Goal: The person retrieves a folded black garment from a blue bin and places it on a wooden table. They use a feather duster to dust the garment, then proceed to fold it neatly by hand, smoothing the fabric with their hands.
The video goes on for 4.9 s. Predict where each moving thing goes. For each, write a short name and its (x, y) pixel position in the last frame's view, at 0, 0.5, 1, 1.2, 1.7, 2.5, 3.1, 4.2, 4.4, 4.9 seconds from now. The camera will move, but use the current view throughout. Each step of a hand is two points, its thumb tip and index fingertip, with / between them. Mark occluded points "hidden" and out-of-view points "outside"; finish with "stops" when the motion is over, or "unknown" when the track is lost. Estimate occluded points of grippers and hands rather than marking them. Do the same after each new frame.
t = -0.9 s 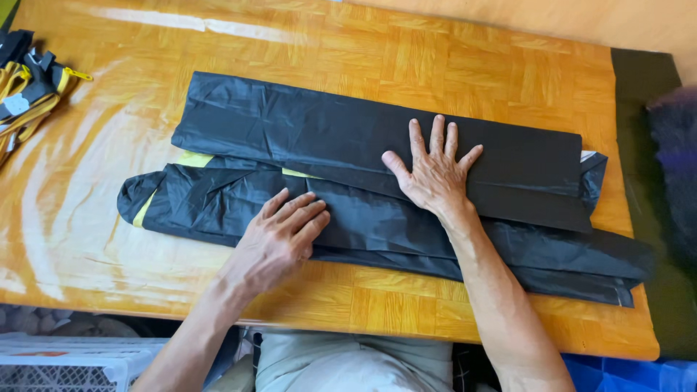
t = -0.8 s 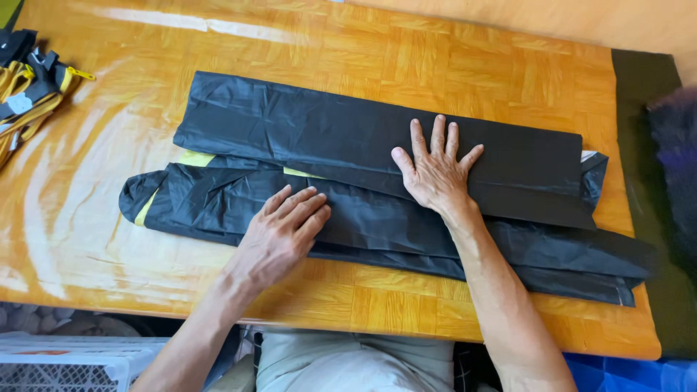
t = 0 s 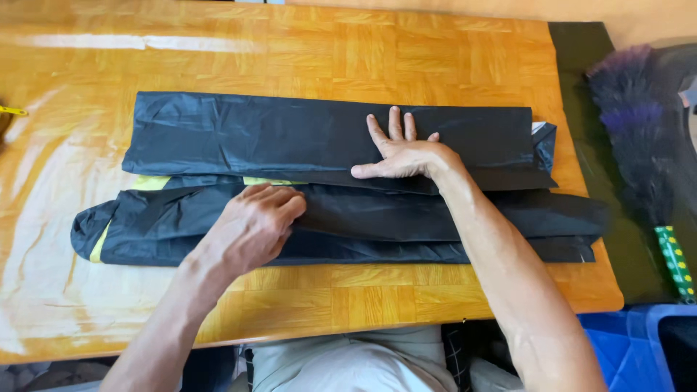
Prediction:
black garment with yellow panels: (338, 183) (329, 193) (330, 192) (329, 191) (334, 193) (339, 193) (336, 192) (326, 181) (323, 184) (328, 188)
left hand: (285, 228)/(296, 215) (322, 244)/(328, 226) (326, 234)/(324, 238) (288, 220)/(302, 179) (307, 174)/(301, 173) (297, 149)/(299, 138) (297, 166)/(289, 156) (301, 254)/(298, 254) (322, 263)/(318, 222) (371, 223)/(365, 176)
right hand: (351, 174)/(371, 120) (361, 192)/(370, 119) (367, 192)/(370, 117) (365, 190)/(371, 122) (354, 150)/(374, 123) (351, 197)/(368, 169) (452, 132)/(466, 135) (541, 233)/(515, 205) (524, 242)/(516, 219) (529, 237)/(518, 210)

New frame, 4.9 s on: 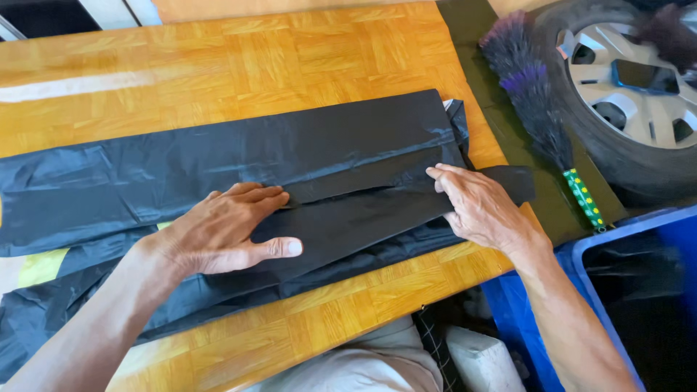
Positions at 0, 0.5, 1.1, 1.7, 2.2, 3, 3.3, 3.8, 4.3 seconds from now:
left hand: (298, 247)/(288, 195) (305, 252)/(286, 209) (291, 286)/(285, 212) (309, 304)/(300, 189) (219, 199)/(207, 191) (193, 171)/(199, 169) (196, 168)/(189, 167) (199, 163)/(185, 159) (212, 227)/(217, 223)
right hand: (457, 214)/(441, 191) (447, 198)/(443, 188) (457, 215)/(450, 198) (456, 196)/(441, 178) (430, 168)/(436, 155) (341, 219)/(342, 186) (316, 240)/(316, 217) (284, 241)/(288, 205) (276, 283)/(283, 224)

